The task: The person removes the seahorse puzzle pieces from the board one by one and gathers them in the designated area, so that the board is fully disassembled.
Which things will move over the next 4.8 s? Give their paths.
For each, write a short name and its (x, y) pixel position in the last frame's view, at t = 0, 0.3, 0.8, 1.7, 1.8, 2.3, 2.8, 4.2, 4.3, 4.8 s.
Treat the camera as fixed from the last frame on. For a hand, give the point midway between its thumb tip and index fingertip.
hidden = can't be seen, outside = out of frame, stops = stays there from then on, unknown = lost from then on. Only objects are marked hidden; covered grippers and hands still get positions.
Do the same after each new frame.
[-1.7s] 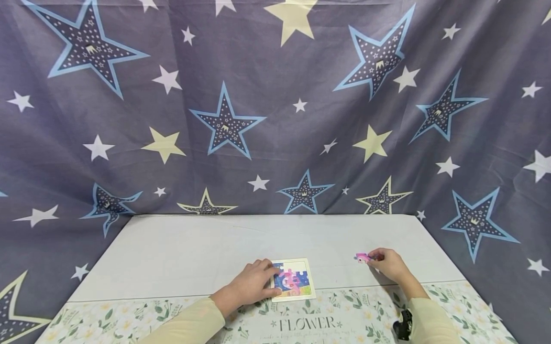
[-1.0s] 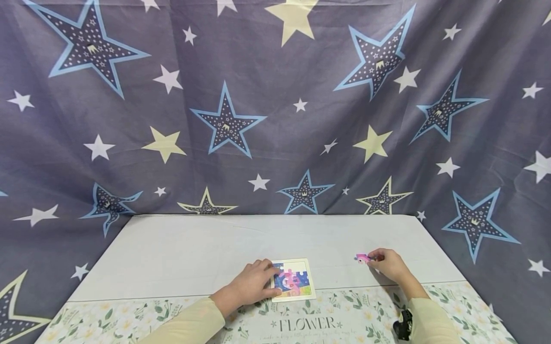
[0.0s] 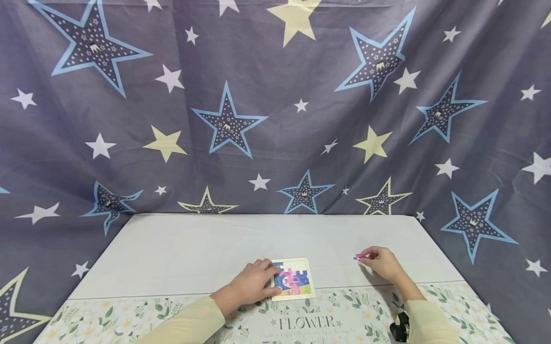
right hand: (354, 258) (346, 256) (331, 256) (301, 263) (299, 264) (287, 267) (278, 269) stops

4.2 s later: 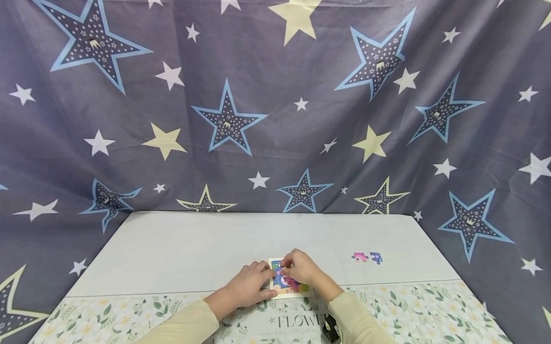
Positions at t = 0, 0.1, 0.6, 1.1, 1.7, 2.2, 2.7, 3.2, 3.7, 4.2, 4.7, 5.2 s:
green and blue corner puzzle piece: (276, 265) (276, 265) (276, 265) (276, 264) (277, 262) (281, 261) (287, 259) (292, 258) (299, 259) (305, 258) (312, 257) (316, 257)
right hand: (276, 269) (276, 269) (276, 269) (276, 267) (277, 264) (281, 263) (287, 262) (292, 260) (299, 261) (305, 260) (310, 259) (316, 259)

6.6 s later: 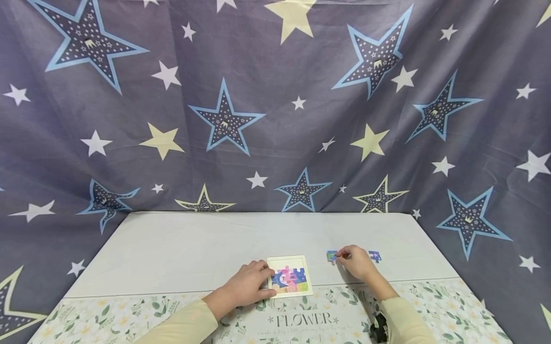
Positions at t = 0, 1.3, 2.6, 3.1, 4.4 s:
green and blue corner puzzle piece: (331, 255) (341, 255) stops
right hand: (331, 257) (340, 257) stops

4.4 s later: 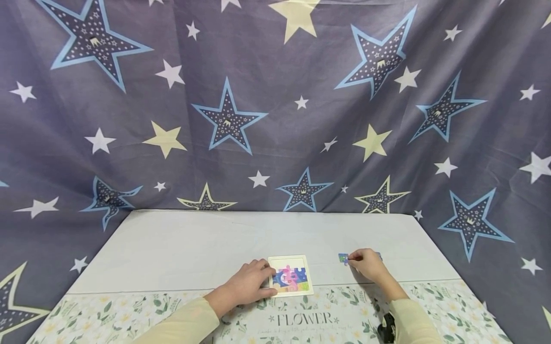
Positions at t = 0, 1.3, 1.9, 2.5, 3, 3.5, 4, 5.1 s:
right hand: (343, 260) (341, 259) (329, 259) (315, 265) (304, 269) (300, 271) stops

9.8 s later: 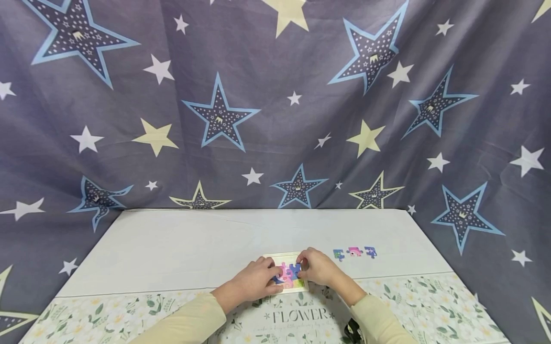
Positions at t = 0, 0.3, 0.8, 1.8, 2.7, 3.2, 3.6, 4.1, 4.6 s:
blue and purple edge puzzle piece: (294, 269) (295, 269) (294, 268) (297, 267) (303, 267) (310, 265) (318, 264) (326, 263) (335, 264)
right hand: (292, 269) (292, 268) (292, 267) (295, 266) (301, 266) (307, 263) (314, 263) (323, 261) (331, 261)

